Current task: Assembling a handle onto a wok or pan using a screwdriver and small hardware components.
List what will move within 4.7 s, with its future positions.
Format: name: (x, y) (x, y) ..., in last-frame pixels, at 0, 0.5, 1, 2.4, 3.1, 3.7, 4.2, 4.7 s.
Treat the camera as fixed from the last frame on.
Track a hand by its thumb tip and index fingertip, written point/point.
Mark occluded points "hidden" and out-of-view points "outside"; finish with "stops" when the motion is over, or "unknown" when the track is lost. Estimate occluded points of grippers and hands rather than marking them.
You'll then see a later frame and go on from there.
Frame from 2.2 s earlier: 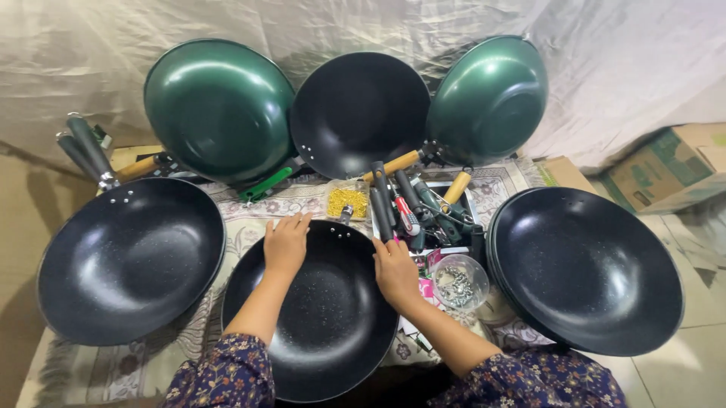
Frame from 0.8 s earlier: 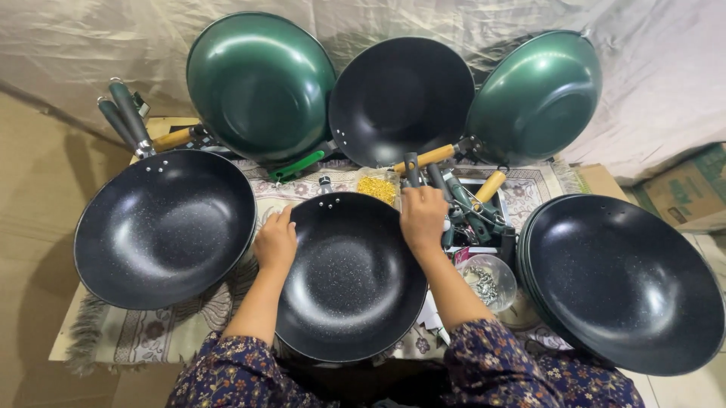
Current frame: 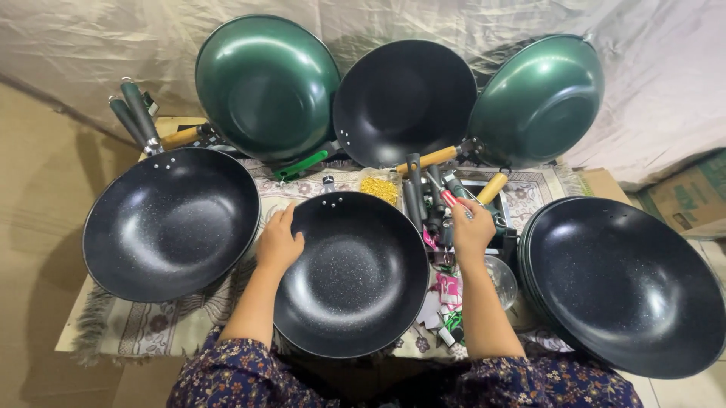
screwdriver with stars-and-stripes handle: (449, 198) (355, 226) (351, 235) (336, 234) stops
right hand: (456, 206)/(457, 199) (356, 241)/(357, 221) (355, 246)/(351, 230) (342, 258)/(330, 244) (337, 259)/(335, 240) (337, 259)/(336, 243) (338, 262)/(326, 249) (335, 260)/(340, 243)

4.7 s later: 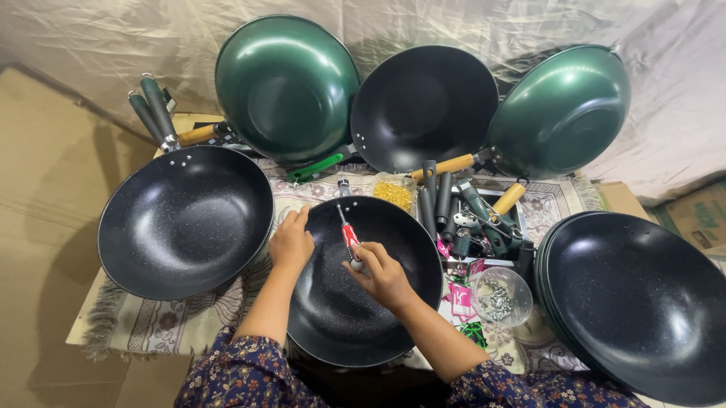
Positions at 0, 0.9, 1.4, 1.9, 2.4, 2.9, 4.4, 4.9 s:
right hand: (348, 262)/(353, 246) (350, 263)/(356, 246) (357, 257)/(367, 245) (360, 253)/(369, 244) (359, 255)/(367, 245) (360, 256)/(367, 246) (362, 263)/(349, 246) (355, 257)/(362, 241)

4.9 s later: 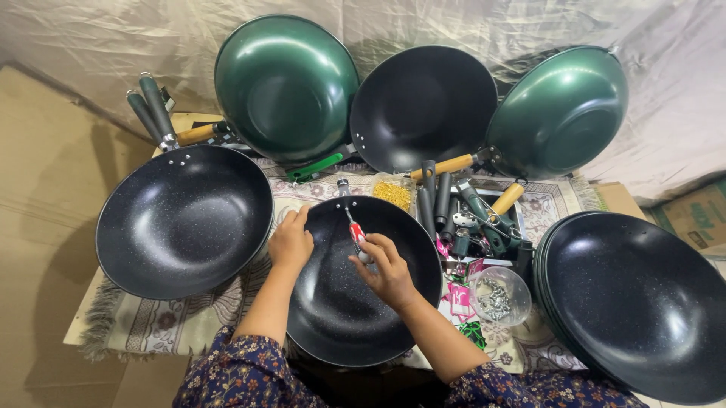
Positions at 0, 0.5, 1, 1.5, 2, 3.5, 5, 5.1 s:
right hand: (354, 256)/(361, 240) (362, 256)/(354, 238) (355, 255)/(353, 242) (358, 255)/(353, 240) (357, 254)/(351, 240) (360, 254)/(356, 237) (364, 246)/(368, 233) (366, 247)/(368, 233)

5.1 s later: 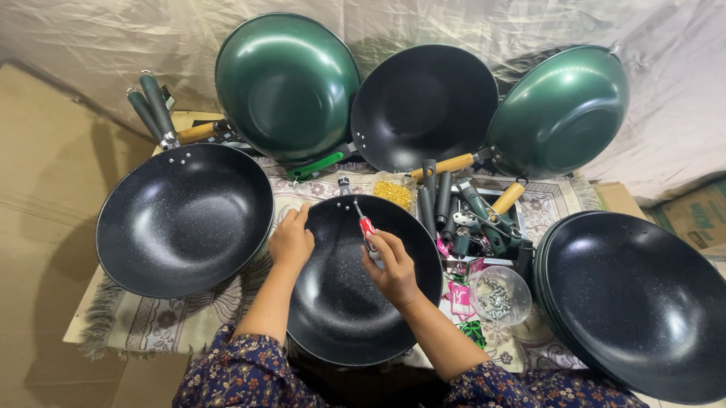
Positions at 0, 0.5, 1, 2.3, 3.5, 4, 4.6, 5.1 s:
screwdriver with stars-and-stripes handle: (366, 228) (364, 228) (365, 229) (363, 230) (362, 229) (364, 231) (368, 229) (406, 219)
right hand: (366, 246)/(368, 232) (366, 254)/(355, 240) (359, 254)/(366, 239) (361, 254)/(356, 241) (360, 254)/(361, 242) (356, 253)/(377, 250) (367, 243)/(386, 243) (407, 243)/(426, 246)

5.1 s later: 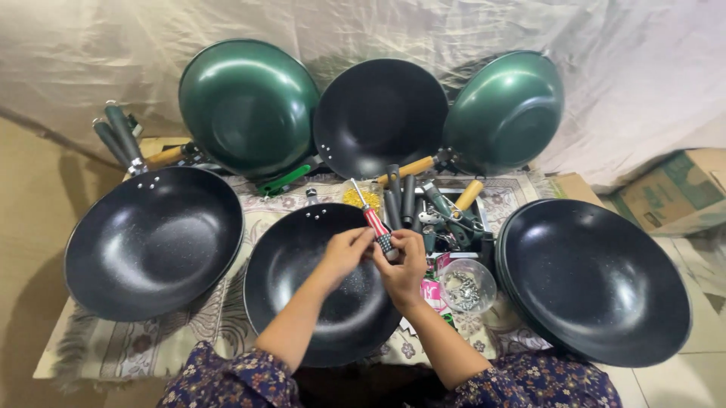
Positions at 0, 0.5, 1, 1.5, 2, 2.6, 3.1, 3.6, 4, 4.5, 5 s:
screwdriver with stars-and-stripes handle: (374, 221) (429, 215) (434, 218) (428, 216) (426, 221) (426, 221) (426, 221) (426, 221) (426, 221) (426, 221) hidden
left hand: (375, 233)/(376, 236) (436, 228)/(426, 225) (437, 229)/(428, 230) (406, 228)/(406, 220) (319, 237)/(297, 212) (349, 231)/(327, 204) (384, 243)/(363, 208) (398, 262)/(386, 219) (401, 285)/(399, 237) (401, 275)/(404, 235) (391, 206)/(387, 190)
right hand: (375, 243)/(393, 244) (427, 236)/(438, 240) (433, 228)/(439, 237) (409, 232)/(413, 231) (388, 232)/(384, 221) (394, 263)/(401, 265) (392, 299)/(411, 291) (416, 259)/(415, 251) (416, 278)/(414, 266) (410, 254)/(412, 246) (399, 214)/(408, 210)

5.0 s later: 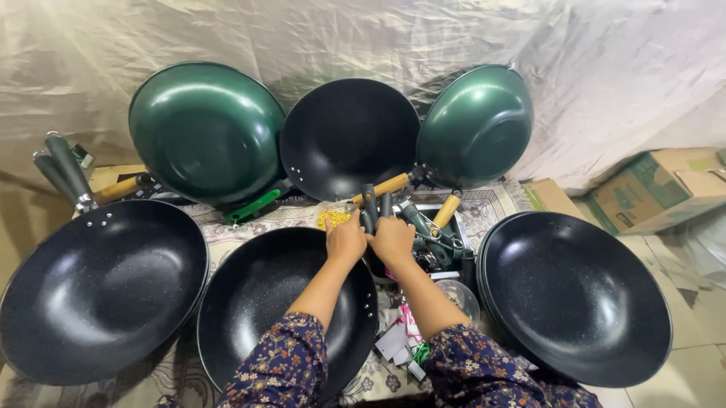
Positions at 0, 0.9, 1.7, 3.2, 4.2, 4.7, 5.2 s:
black tubular pan handle: (370, 232) (376, 241) (375, 251) (411, 259) (408, 268) (423, 286) (423, 288)
left hand: (361, 231)/(356, 214) (385, 245)/(373, 220) (370, 248)/(345, 232) (397, 270)/(401, 264) (398, 263)/(393, 252) (396, 317)/(395, 290) (385, 304)/(394, 289)
right hand: (370, 238)/(379, 234) (376, 247)/(380, 233) (384, 258)/(390, 242) (401, 248)/(425, 220) (406, 282)/(403, 254) (426, 296)/(418, 277) (429, 301)/(420, 281)

